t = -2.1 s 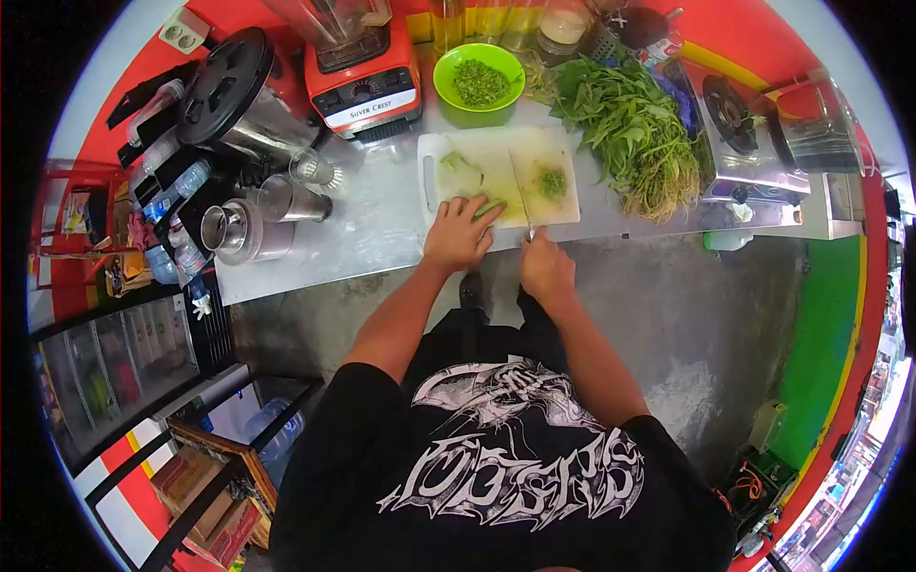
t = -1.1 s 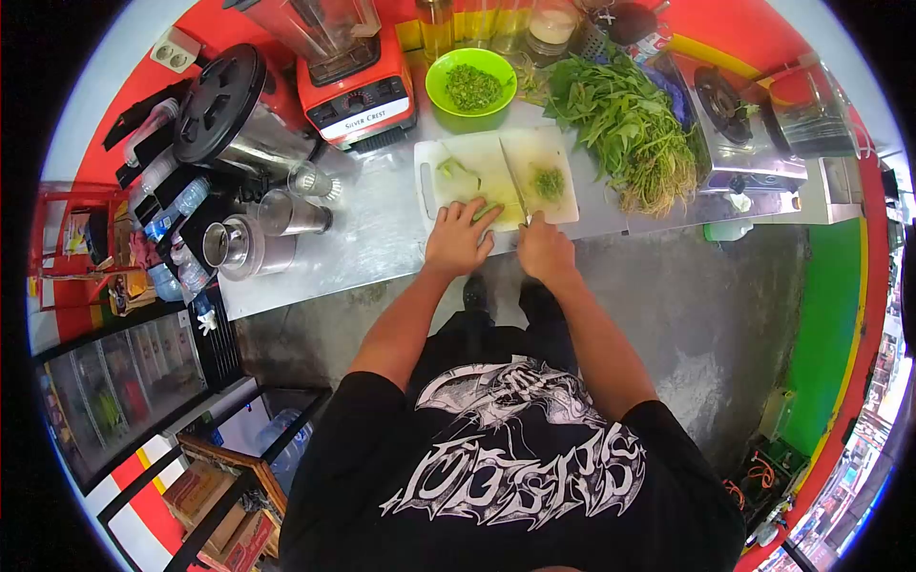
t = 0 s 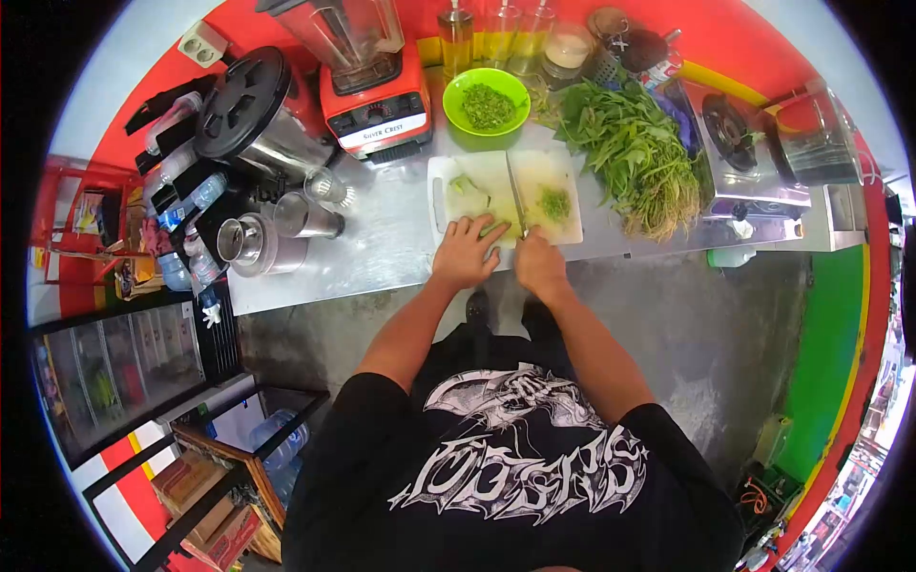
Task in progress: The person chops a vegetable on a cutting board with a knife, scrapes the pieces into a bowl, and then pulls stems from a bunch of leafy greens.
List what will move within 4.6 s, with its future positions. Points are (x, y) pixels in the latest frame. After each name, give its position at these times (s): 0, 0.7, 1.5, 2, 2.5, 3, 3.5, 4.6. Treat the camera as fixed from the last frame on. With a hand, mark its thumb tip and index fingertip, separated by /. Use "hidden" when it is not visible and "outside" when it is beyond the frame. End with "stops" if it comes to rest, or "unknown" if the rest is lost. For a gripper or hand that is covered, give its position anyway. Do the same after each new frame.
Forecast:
kitchen knife: (517, 199) (512, 198) (506, 196) (506, 193) (503, 195) (501, 202) (499, 202) (542, 204)
left hand: (497, 247)/(505, 220) (496, 249)/(502, 219) (496, 248)/(501, 219) (496, 249)/(502, 220) (495, 248)/(499, 221) (494, 249)/(498, 223) (495, 249)/(500, 223) (498, 226)/(497, 219)
right hand: (519, 238)/(534, 235) (513, 238)/(528, 239) (510, 234)/(525, 233) (515, 234)/(530, 230) (512, 235)/(527, 232) (508, 242)/(523, 239) (507, 246)/(522, 243) (557, 241)/(565, 230)

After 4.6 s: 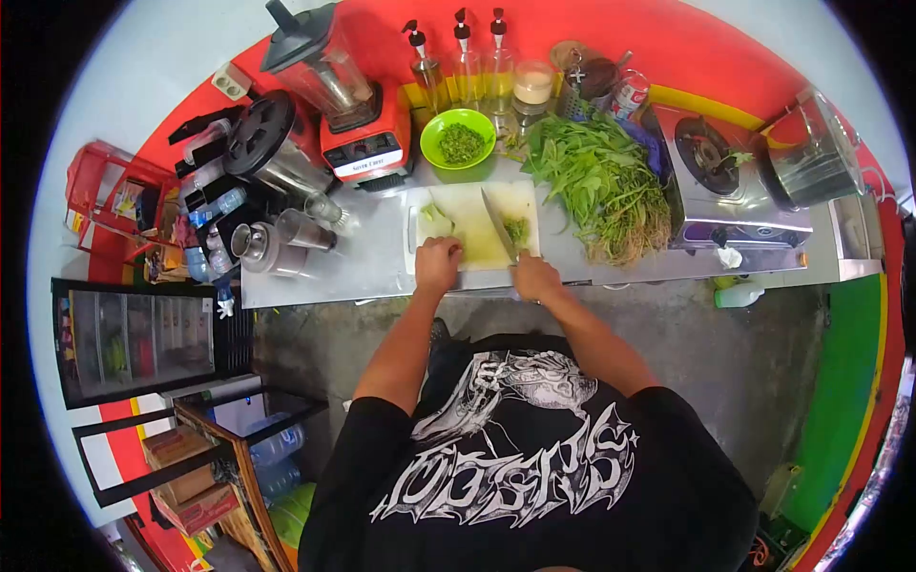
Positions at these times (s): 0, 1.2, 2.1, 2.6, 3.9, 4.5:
kitchen knife: (501, 230) (476, 229) (477, 238) (474, 235) (467, 230) (466, 233)
right hand: (512, 265)/(524, 255) (490, 270)/(497, 260) (490, 280)/(497, 271) (487, 275)/(497, 266) (480, 275)/(488, 265) (483, 275)/(489, 263)

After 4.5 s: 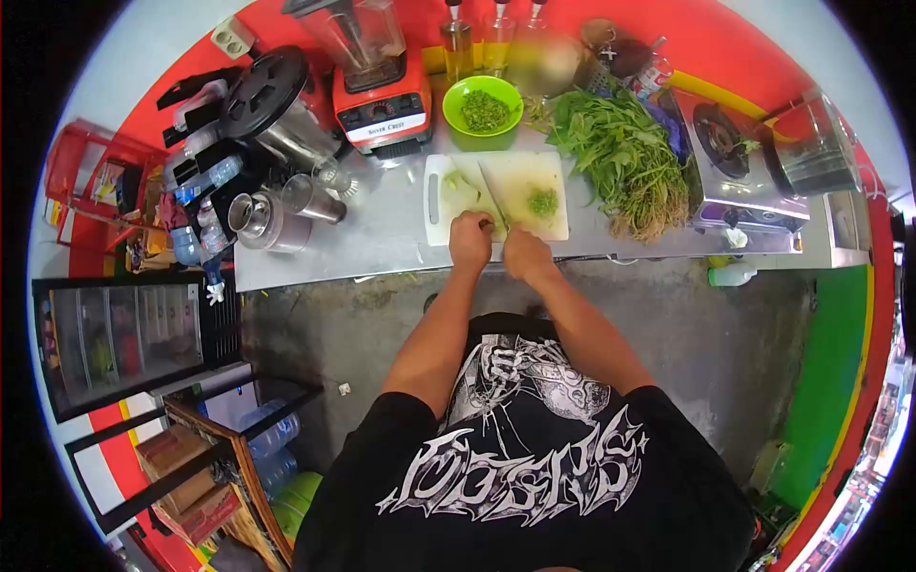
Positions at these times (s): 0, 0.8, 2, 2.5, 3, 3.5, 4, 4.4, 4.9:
kitchen knife: (495, 203) (495, 207) (490, 207) (488, 203) (491, 205) (535, 198) (508, 195) (503, 189) (501, 190)
left hand: (487, 222)/(486, 217) (483, 222)/(488, 218) (486, 223)/(487, 219) (485, 225)/(487, 220) (488, 227)/(488, 220) (496, 214)/(497, 211) (495, 220)/(499, 203) (491, 233)/(496, 205) (492, 244)/(493, 205)
right hand: (514, 247)/(519, 235) (512, 249)/(520, 240) (510, 257)/(518, 244) (505, 249)/(513, 238) (510, 248)/(519, 241) (539, 235)/(552, 231) (520, 230)/(534, 222) (516, 231)/(523, 223) (521, 233)/(526, 225)

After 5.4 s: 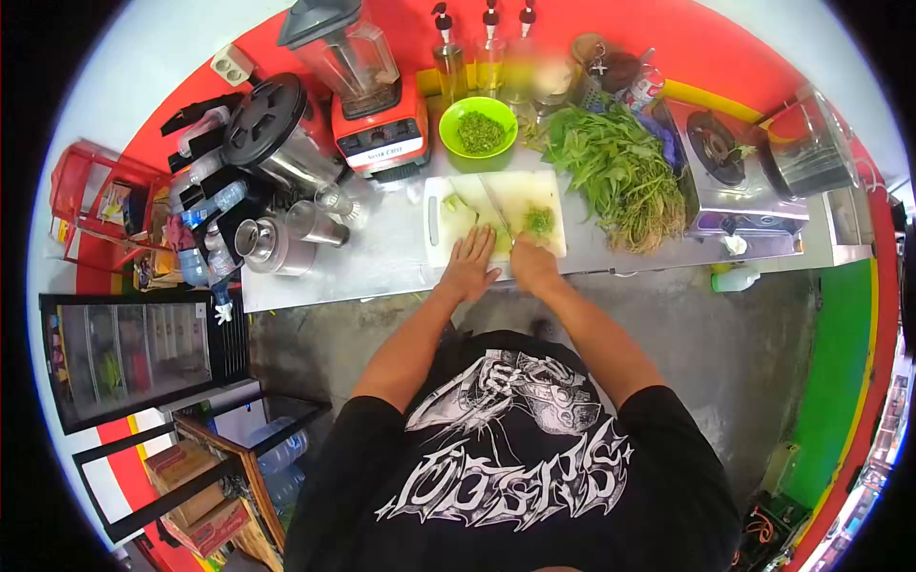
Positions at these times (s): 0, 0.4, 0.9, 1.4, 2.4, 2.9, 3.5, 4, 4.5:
kitchen knife: (499, 213) (497, 210) (498, 213) (498, 214) (492, 215) (492, 216) (492, 219) (530, 210) (521, 218)
right hand: (517, 258)/(524, 248) (512, 253)/(523, 243) (510, 252)/(524, 245) (510, 253)/(524, 245) (509, 267)/(519, 250) (505, 270)/(521, 246) (503, 270)/(518, 253) (532, 248)/(544, 247) (527, 256)/(539, 255)

